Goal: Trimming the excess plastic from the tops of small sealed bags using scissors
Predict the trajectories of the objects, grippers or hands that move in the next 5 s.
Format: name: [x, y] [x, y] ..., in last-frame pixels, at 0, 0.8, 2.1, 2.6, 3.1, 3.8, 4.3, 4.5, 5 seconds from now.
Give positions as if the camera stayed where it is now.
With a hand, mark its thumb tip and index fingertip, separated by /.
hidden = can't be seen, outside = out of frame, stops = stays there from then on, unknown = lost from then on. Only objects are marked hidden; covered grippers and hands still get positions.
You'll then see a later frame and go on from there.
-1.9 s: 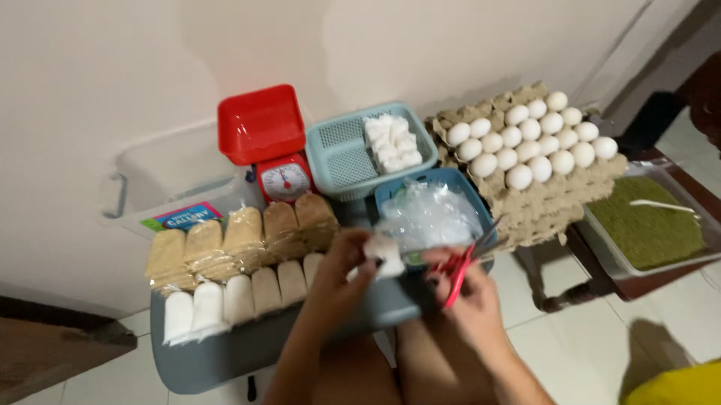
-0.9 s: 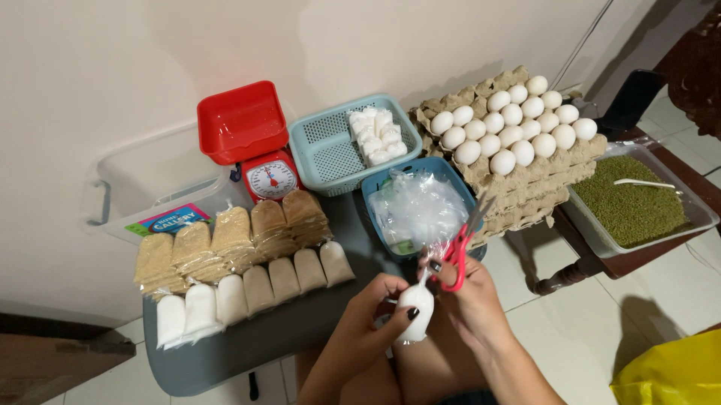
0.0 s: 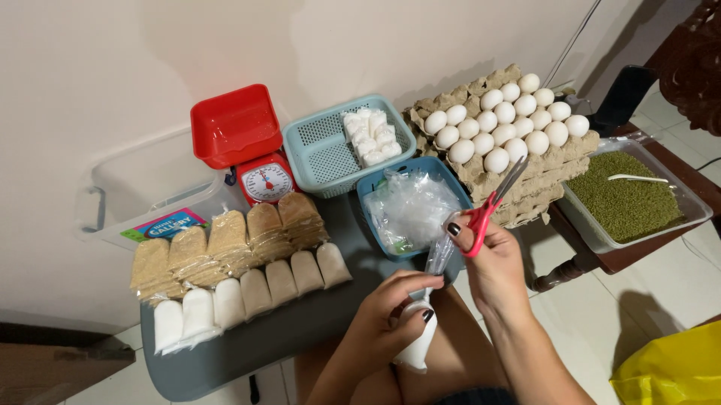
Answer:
red-handled scissors: [488, 209] [469, 281] [461, 286] [459, 286] [478, 284] [467, 271] [385, 273] [364, 286] [382, 269]
small bag of white powder: [417, 339] [391, 299] [389, 316] [386, 313] [385, 236] [384, 250] [365, 271] [342, 282] [348, 284]
left hand: [419, 313]/[443, 282] [404, 271]/[417, 231] [411, 295]/[427, 255] [410, 294]/[426, 251] [403, 213]/[407, 186] [397, 227]/[407, 193] [355, 259]/[339, 224] [344, 290]/[345, 274] [347, 284]/[348, 285]
right hand: [453, 231]/[455, 225] [463, 296]/[462, 296] [465, 313]/[488, 317] [460, 310]/[485, 317] [481, 305]/[489, 314] [460, 292]/[455, 304] [364, 291]/[368, 283] [353, 294]/[356, 294] [369, 287]/[361, 274]

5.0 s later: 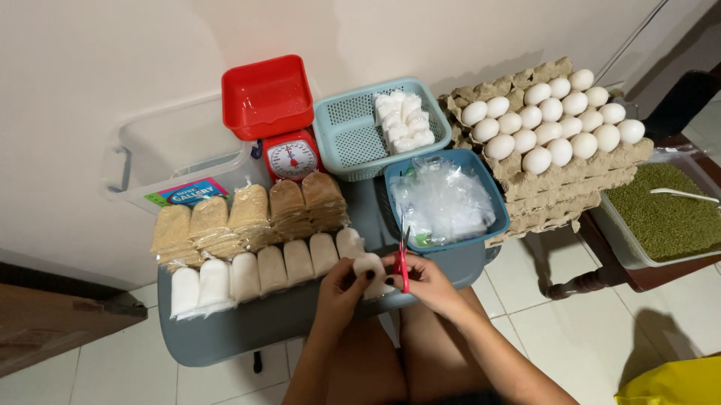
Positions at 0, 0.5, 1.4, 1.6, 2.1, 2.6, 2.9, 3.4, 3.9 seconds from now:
red-handled scissors: [403, 261] [406, 256] [397, 271] [378, 273] [370, 274] [373, 273] [373, 270] [380, 268] [384, 267]
small bag of white powder: [371, 273] [380, 280] [359, 284] [299, 287] [233, 278] [232, 279] [234, 272] [253, 274] [253, 274]
left hand: [367, 273]/[368, 274] [383, 283]/[380, 272] [362, 296]/[361, 281] [306, 296]/[301, 296] [235, 281]/[227, 264] [253, 283]/[242, 270] [250, 288]/[238, 267] [370, 163]/[376, 153] [399, 150]/[393, 145]
right hand: [389, 278]/[381, 264] [390, 273]/[387, 265] [383, 284]/[377, 275] [365, 284]/[359, 263] [358, 283]/[353, 263] [358, 281]/[353, 263] [358, 284]/[356, 260] [372, 277]/[364, 262] [377, 274]/[374, 273]

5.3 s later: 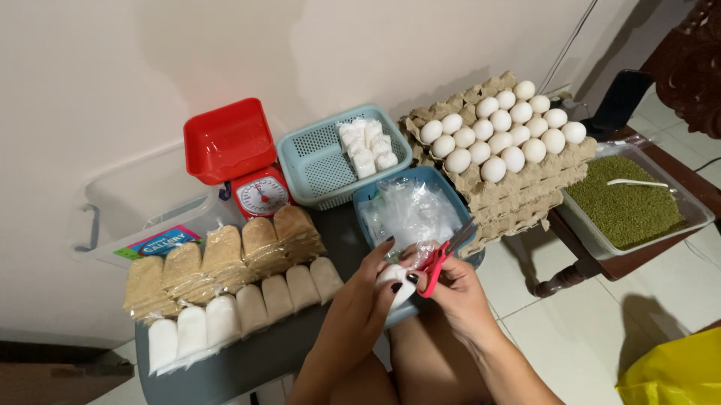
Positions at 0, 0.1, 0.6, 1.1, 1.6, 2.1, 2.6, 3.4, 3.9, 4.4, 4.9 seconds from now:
red-handled scissors: [442, 258] [445, 257] [461, 244] [462, 247] [477, 227] [438, 270] [433, 277] [448, 282] [470, 285] stops
small bag of white powder: [397, 285] [402, 289] [412, 305] [415, 332] [422, 301] [408, 275] [403, 275] [403, 278] [408, 303] [402, 307] [404, 311]
left hand: [394, 287]/[389, 244] [398, 293]/[395, 253] [404, 297]/[412, 289] [420, 300]/[427, 314] [421, 309]/[425, 276] [405, 292]/[394, 252] [400, 289]/[393, 296] [399, 258]/[406, 220] [422, 278]/[439, 235] [422, 287]/[442, 244] [429, 291]/[450, 249]
right hand: [412, 276]/[407, 265] [418, 276]/[414, 267] [432, 268]/[425, 259] [430, 274]/[435, 279] [444, 252]/[440, 241] [420, 294]/[417, 288] [413, 298]/[413, 292] [433, 303]/[423, 293] [474, 315]/[487, 320] stops

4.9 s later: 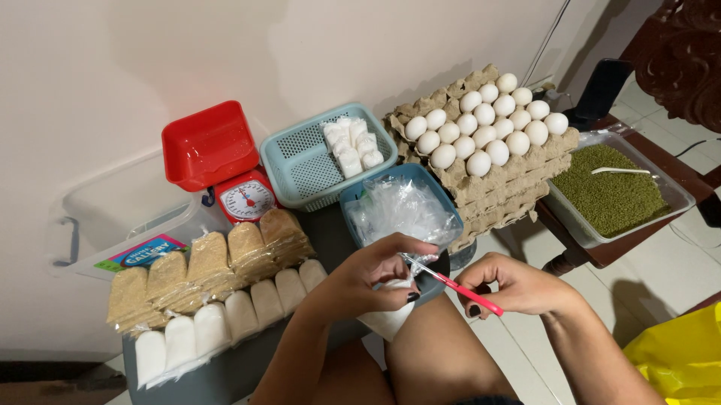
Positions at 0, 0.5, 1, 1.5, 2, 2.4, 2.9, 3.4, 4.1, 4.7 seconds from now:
red-handled scissors: [455, 287] [452, 283] [490, 263] [499, 267] [484, 266] [412, 294] [363, 307] [350, 294] [356, 293] [357, 299]
small bag of white powder: [389, 312] [382, 305] [367, 251] [377, 256] [374, 257] [386, 281] [333, 314] [233, 307] [234, 307] [235, 316]
left hand: [413, 291]/[432, 247] [405, 285]/[426, 232] [398, 213]/[404, 200] [414, 233]/[416, 236] [409, 226]/[414, 218] [369, 240]/[369, 222] [333, 320]/[331, 320] [239, 306]/[214, 292] [245, 318]/[230, 299] [317, 213]/[320, 193]
right hand: [460, 316]/[475, 317] [455, 304]/[474, 313] [492, 288]/[501, 304] [498, 286]/[508, 307] [477, 287]/[474, 295] [390, 301]/[392, 289] [353, 323]/[347, 309] [349, 305]/[347, 297] [353, 305]/[350, 291] [349, 307]/[344, 295]

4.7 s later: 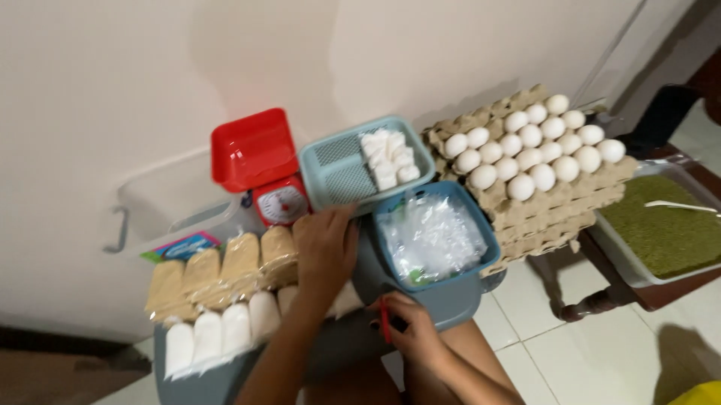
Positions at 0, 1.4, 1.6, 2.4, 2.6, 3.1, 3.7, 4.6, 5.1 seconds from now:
red-handled scissors: [384, 315] [424, 305] [447, 295] [456, 300] [439, 319] [435, 324] [432, 328] [428, 331] [440, 336]
small bag of white powder: [385, 175] [358, 281] [400, 317] [412, 320] [406, 312] [403, 322] [406, 329] [403, 335] [398, 337]
left hand: [352, 225]/[357, 205] [350, 292]/[349, 277] [394, 325]/[386, 291] [415, 335]/[398, 345] [408, 326]/[399, 330] [402, 322]/[399, 314] [394, 303]/[399, 299] [391, 302]/[402, 285] [394, 313]/[409, 278]
right hand: [375, 323]/[371, 310] [401, 320]/[395, 301] [418, 318]/[414, 296] [428, 323]/[423, 303] [416, 340]/[416, 336] [414, 342]/[416, 340] [413, 342]/[420, 346] [409, 346]/[415, 352] [423, 353]/[412, 335]

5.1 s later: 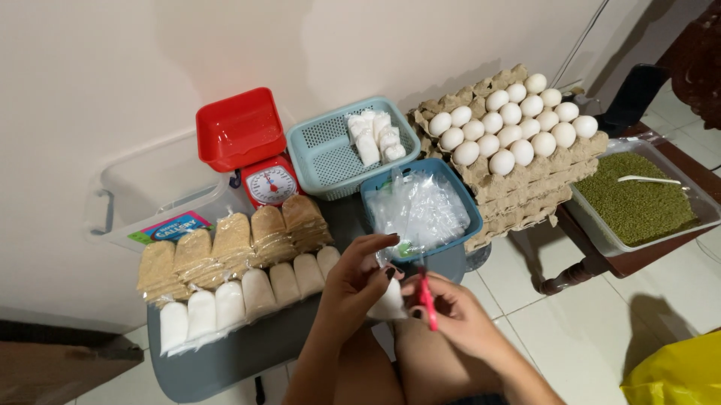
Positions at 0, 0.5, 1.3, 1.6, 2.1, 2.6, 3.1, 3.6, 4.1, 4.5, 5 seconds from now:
red-handled scissors: [427, 295] [462, 311] [462, 309] [463, 310] [490, 281] [509, 271] [446, 283] [419, 282] [386, 294] [370, 287] [373, 283]
small bag of white powder: [388, 297] [394, 325] [394, 326] [395, 327] [388, 260] [413, 235] [412, 265] [384, 278] [353, 291] [279, 277] [279, 280]
left hand: [383, 274]/[397, 241] [419, 296]/[446, 270] [419, 300]/[446, 278] [422, 304]/[447, 275] [413, 225]/[426, 201] [432, 203]/[427, 171] [409, 225]/[403, 188] [382, 289]/[381, 285] [348, 296]/[350, 291] [282, 277]/[266, 265] [300, 286]/[285, 261]
right hand: [411, 311]/[400, 296] [463, 346]/[470, 339] [468, 338]/[472, 343] [466, 333]/[473, 343] [492, 308]/[497, 317] [509, 289]/[511, 311] [418, 306]/[420, 289] [398, 301]/[394, 290] [376, 309]/[370, 289] [362, 294]/[355, 287] [361, 293]/[358, 290]

